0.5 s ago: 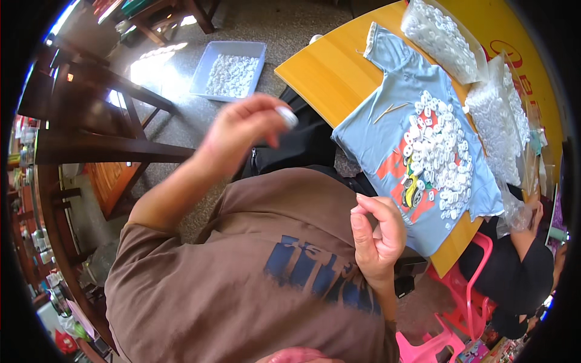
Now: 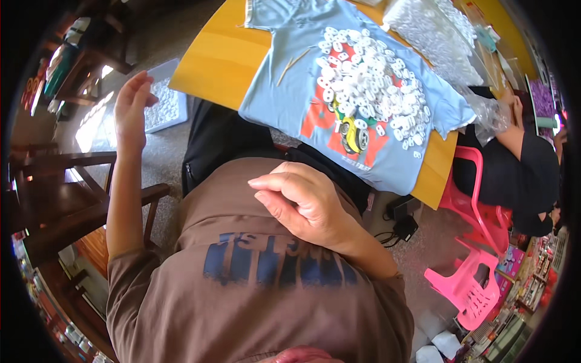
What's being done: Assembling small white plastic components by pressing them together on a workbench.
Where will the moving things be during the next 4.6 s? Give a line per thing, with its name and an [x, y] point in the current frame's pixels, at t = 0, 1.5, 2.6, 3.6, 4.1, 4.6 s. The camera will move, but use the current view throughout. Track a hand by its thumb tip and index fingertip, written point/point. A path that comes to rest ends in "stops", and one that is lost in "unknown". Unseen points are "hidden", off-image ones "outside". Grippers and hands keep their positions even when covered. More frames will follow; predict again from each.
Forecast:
light blue printed T-shirt: [343, 95] [355, 94] [345, 87] stops
left hand: [146, 85]/[148, 75] [239, 92]/[246, 93] [228, 127]/[232, 121] [306, 134]/[321, 123] [365, 130]/[381, 122] [371, 133]/[375, 128]
right hand: [265, 192]/[264, 182] [389, 164]/[373, 160] [367, 207]/[374, 192] [377, 132]/[384, 118] [402, 148]/[408, 140] [407, 149]/[409, 141]

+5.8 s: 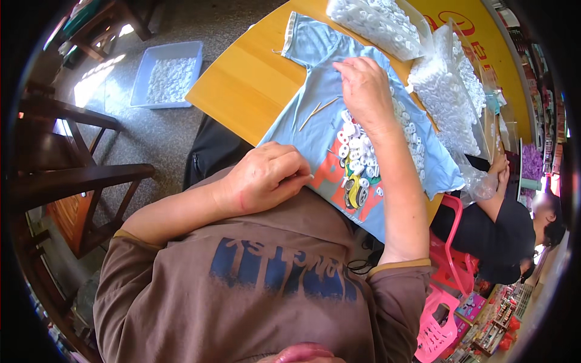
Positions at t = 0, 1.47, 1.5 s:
right hand: [345, 77]/[337, 67] [355, 78]/[359, 79] [354, 77]/[359, 79]

